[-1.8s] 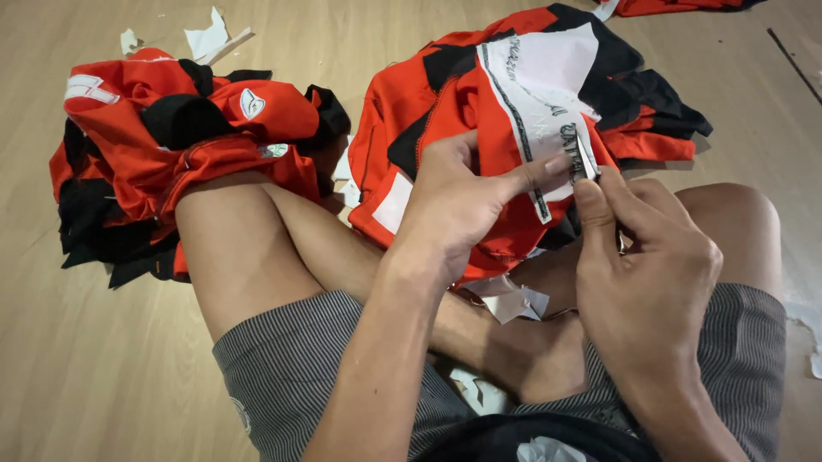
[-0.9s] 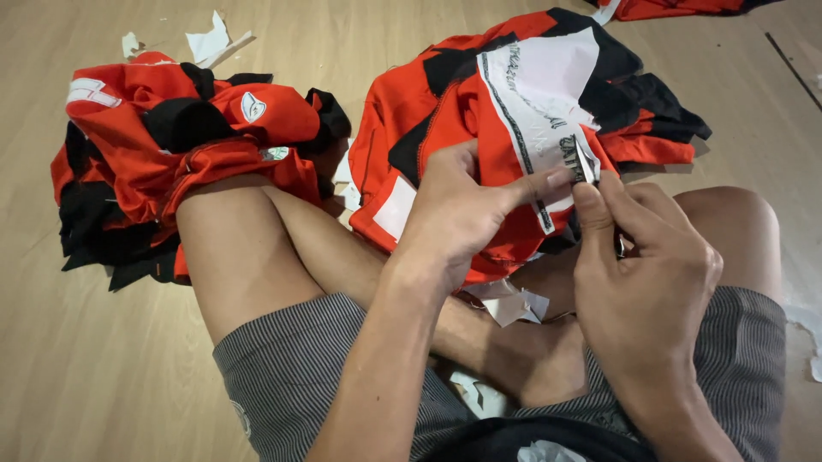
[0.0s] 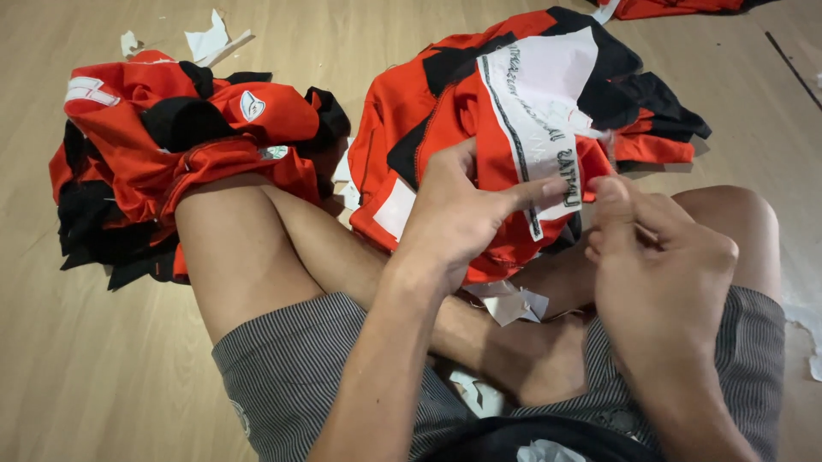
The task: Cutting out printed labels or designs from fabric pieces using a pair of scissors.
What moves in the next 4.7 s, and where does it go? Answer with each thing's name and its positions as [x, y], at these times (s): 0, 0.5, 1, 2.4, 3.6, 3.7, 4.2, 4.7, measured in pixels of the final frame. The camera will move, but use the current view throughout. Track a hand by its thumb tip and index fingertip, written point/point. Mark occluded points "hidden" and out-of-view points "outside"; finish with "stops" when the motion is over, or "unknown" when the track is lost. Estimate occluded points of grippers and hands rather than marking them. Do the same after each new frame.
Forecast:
black thread snips: [636, 231] [594, 197] [588, 195] [611, 162] [665, 139] [667, 141] [649, 143] [626, 158]
left hand: [559, 193]/[544, 170] [549, 203]/[533, 154] [549, 199]/[536, 158] [544, 208]/[529, 169] [516, 123]/[491, 96] [520, 115]/[511, 91] [533, 132]/[498, 98] [528, 144]/[495, 102]
right hand: [606, 192]/[598, 186] [586, 207]/[590, 197] [582, 207]/[589, 196] [572, 162]/[580, 146] [608, 148]/[594, 158] [601, 148]/[589, 162] [595, 147]/[583, 161] [573, 168]/[567, 161]

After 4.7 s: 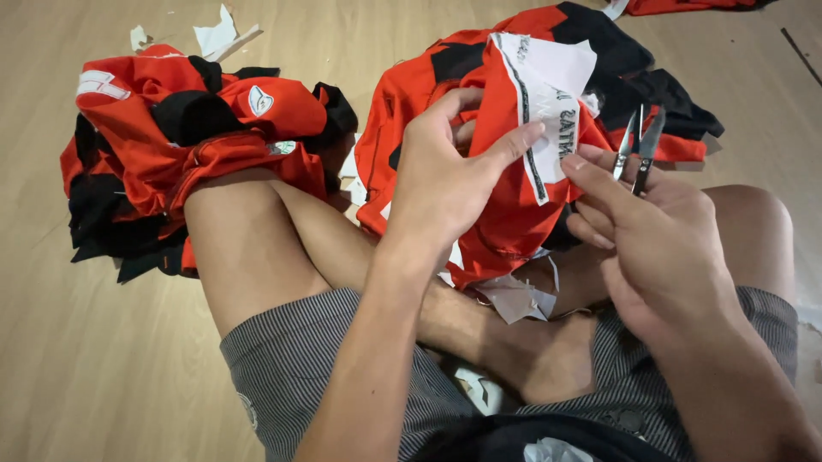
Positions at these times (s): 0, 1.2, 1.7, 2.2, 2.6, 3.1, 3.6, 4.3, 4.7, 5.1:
black thread snips: [637, 154] [620, 175] [590, 228] [597, 228] [595, 235] [613, 223] [661, 184] [671, 175] [611, 225] [572, 225]
red and black jersey with white lettered backing: [524, 133] [526, 124] [523, 121] [523, 117] [525, 115] [520, 116] [521, 120] [524, 121] [525, 114] [528, 121]
left hand: [537, 140]/[503, 98] [544, 176]/[546, 151] [560, 176]/[564, 165] [579, 180]/[579, 174] [570, 196]/[568, 195] [566, 185]/[571, 157] [555, 179]/[561, 166] [552, 186]/[552, 175] [558, 173]/[562, 162] [545, 188]/[550, 176]
right hand: [583, 165]/[576, 158] [651, 156]/[588, 163] [608, 206]/[573, 228] [613, 205]/[580, 235] [614, 213]/[581, 240] [598, 228]/[585, 251] [576, 193]/[610, 197] [599, 189]/[609, 184] [631, 193]/[579, 219] [587, 206]/[559, 231]

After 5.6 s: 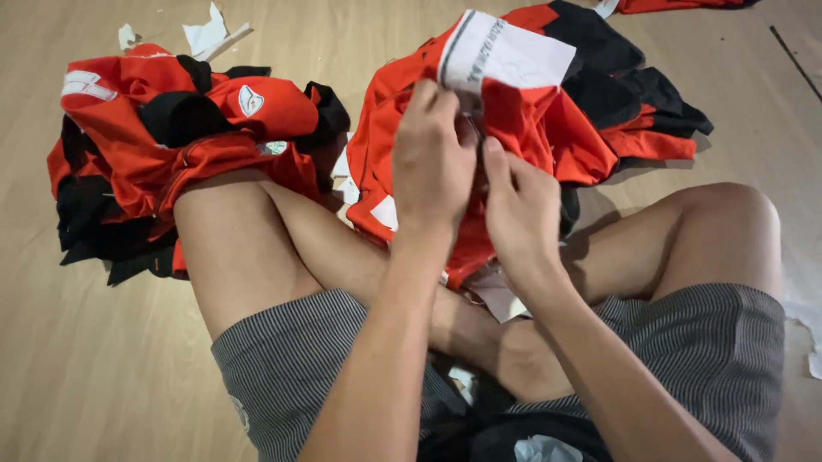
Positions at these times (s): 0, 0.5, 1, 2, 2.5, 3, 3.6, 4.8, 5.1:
black thread snips: [480, 154] hidden hidden [539, 194] [543, 199] [546, 204] [546, 200] [551, 193] [554, 191]
red and black jersey with white lettered backing: [514, 122] [525, 103] [518, 115] [521, 123] [522, 117] [517, 120] stops
left hand: [460, 128]/[461, 126] [396, 12]/outside [449, 149]/[444, 147] [509, 156]/[510, 147] [520, 162]/[523, 154] [526, 164]/[527, 158] [528, 172]/[531, 159] [530, 183]/[526, 166] [516, 170]/[509, 157]
right hand: [491, 149]/[481, 190] [432, 14]/[415, 27] [466, 151]/[465, 176] [554, 169]/[528, 197] [555, 173]/[530, 205] [557, 177]/[534, 200] [552, 176]/[527, 212] [565, 167]/[532, 188] [573, 163]/[551, 196]

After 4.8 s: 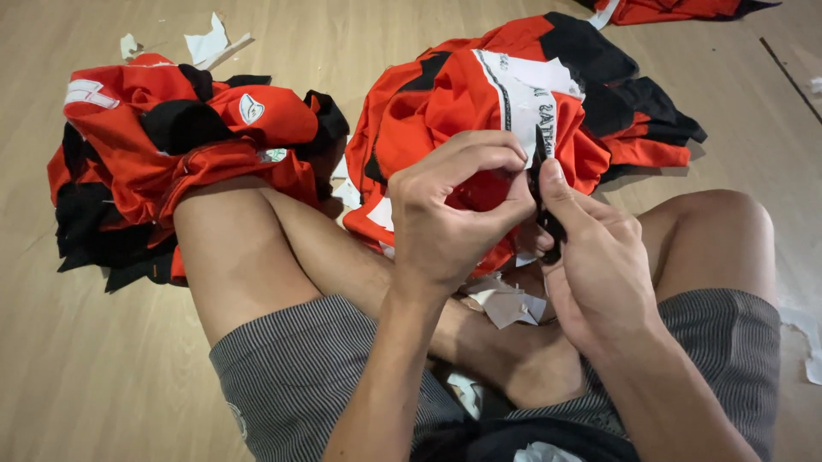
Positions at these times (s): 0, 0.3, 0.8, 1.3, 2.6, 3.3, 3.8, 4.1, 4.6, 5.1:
black thread snips: [543, 195] [546, 193] [620, 166] [630, 155] [600, 171] [545, 199] [540, 187] [549, 184] stops
left hand: [522, 184]/[518, 168] [508, 172]/[500, 159] [517, 173]/[512, 150] [537, 178]/[511, 161] [515, 151]/[512, 136] [522, 163]/[521, 151] [514, 158]/[512, 142] [525, 166]/[521, 155] [530, 167]/[529, 155] [526, 164]/[526, 146]
right hand: [556, 169]/[524, 190] [564, 165]/[542, 198] [537, 169]/[581, 181] [550, 175]/[591, 175] [609, 146]/[560, 161] [554, 176]/[531, 199] [554, 174]/[527, 197] [565, 169]/[541, 199] [567, 175]/[541, 185] [566, 178]/[539, 188]

